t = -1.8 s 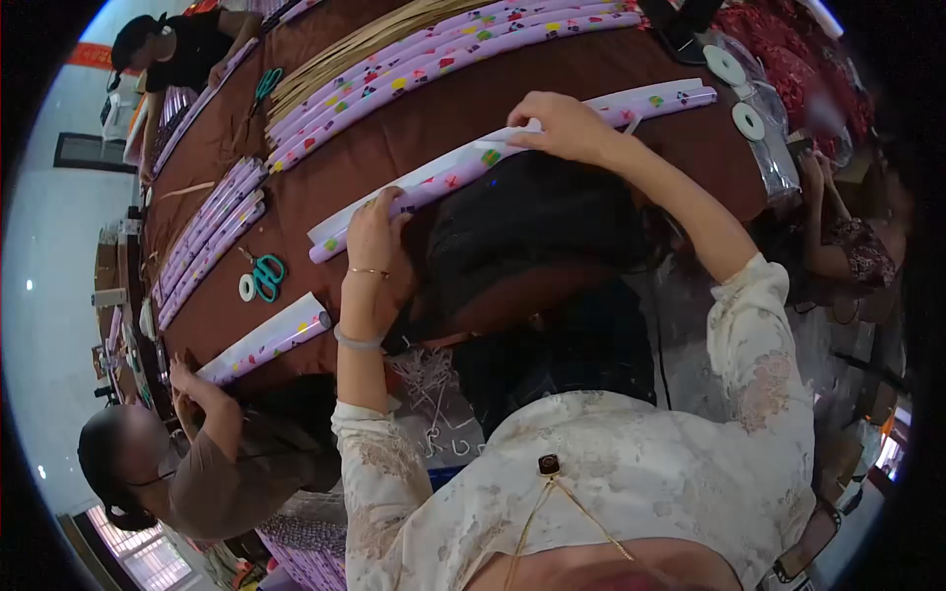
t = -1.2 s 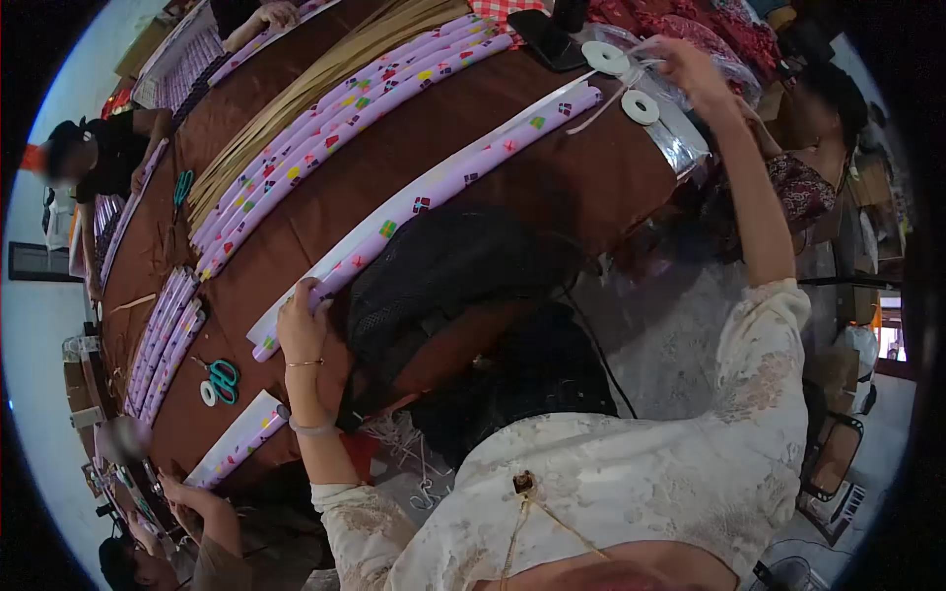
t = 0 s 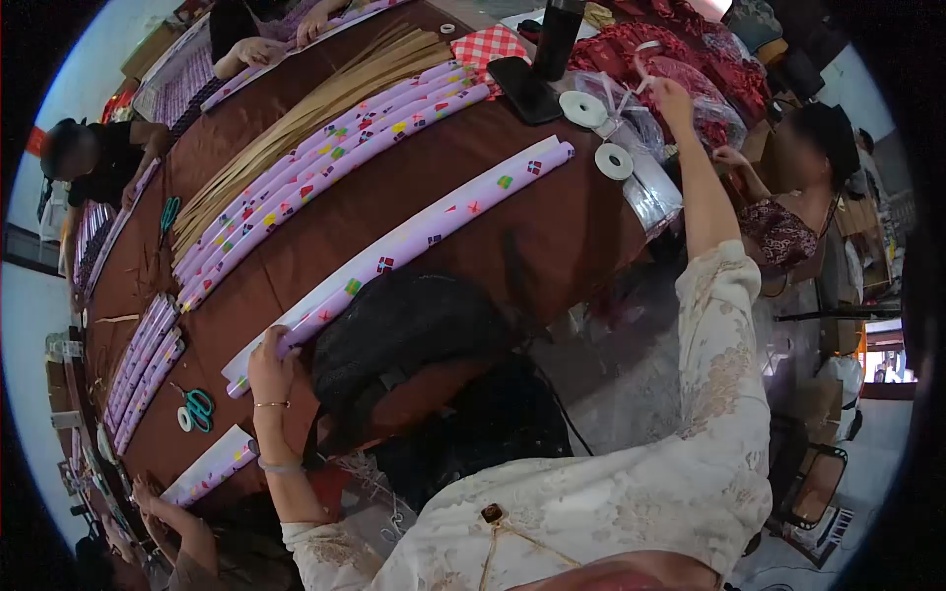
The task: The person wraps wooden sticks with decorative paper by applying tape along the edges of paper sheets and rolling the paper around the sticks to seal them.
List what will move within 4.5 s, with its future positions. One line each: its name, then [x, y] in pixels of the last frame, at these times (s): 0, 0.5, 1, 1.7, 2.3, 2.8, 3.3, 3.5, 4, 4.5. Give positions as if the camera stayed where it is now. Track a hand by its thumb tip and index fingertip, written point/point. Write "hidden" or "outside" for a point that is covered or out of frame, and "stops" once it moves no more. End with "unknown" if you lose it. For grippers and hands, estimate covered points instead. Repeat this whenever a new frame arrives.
purple patterned paper roll: [370, 275] [367, 271] [343, 293] [327, 305] [340, 296] [341, 295] [343, 293] [345, 291] [354, 285] [356, 282]
right hand: [653, 82]/[651, 81] [609, 84]/[605, 79] [308, 274]/[301, 269] [308, 305]/[301, 303] [359, 268]/[350, 267] [362, 269]/[354, 264] [364, 265]/[366, 255] [377, 258]/[381, 248] [449, 206]/[449, 202] [447, 207]/[425, 212]

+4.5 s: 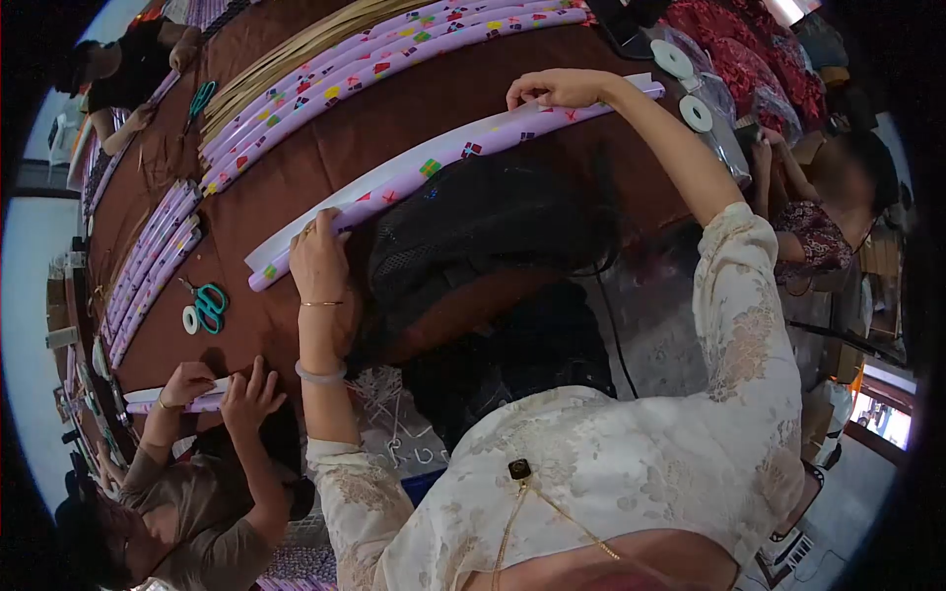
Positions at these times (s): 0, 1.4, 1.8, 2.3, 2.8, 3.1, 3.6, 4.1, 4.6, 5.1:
left hand: [341, 233]/[333, 215] [340, 234]/[330, 214] [338, 235]/[329, 214] [330, 250]/[307, 235] [314, 257]/[287, 240] [284, 261]/[260, 263] [277, 270]/[252, 268] [276, 273]/[254, 271] [324, 340]/[311, 333] [328, 351]/[326, 339]
right hand: [539, 108]/[514, 108] [618, 81]/[616, 76] [640, 105]/[634, 83] [640, 97]/[631, 79] [644, 101]/[631, 79] [641, 99]/[633, 80] [645, 102]/[633, 80] [651, 100]/[643, 80] [483, 15]/[487, 10] [354, 32]/[356, 26]

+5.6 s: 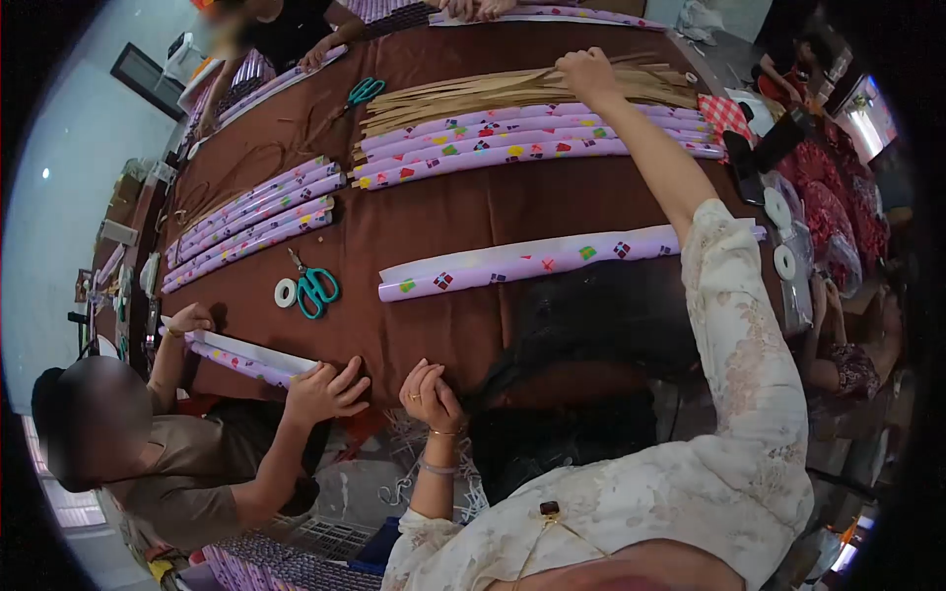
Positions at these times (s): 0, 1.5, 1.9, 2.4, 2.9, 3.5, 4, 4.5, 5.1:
long thin brown strip: [554, 74] [834, 299] [769, 321] [744, 301] [739, 292] [710, 395] [645, 390] [625, 312] [614, 224]
left hand: [439, 378]/[439, 366] [408, 71]/[397, 43] [482, 154]/[469, 147] [486, 158]/[472, 147] [633, 266]/[631, 242] [702, 436]/[702, 418] [466, 386]/[468, 374] [363, 325]/[362, 327] [351, 274]/[357, 273]
right hand: [565, 70]/[564, 68] [870, 362]/[877, 345] [788, 336]/[784, 326] [754, 330]/[748, 327] [755, 331]/[749, 330] [732, 409]/[735, 406] [773, 381]/[773, 377] [786, 301]/[788, 297] [787, 216]/[782, 212]

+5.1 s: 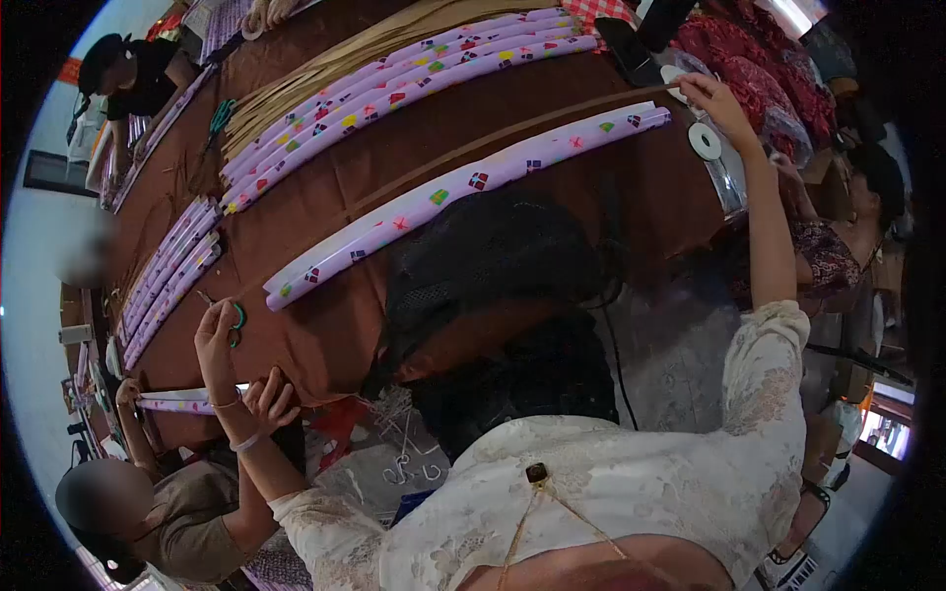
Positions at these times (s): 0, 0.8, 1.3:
long thin brown strip: [436, 161] [421, 180] [417, 188]
left hand: [226, 302]/[234, 299] [248, 281]/[247, 276] [248, 294]/[246, 287]

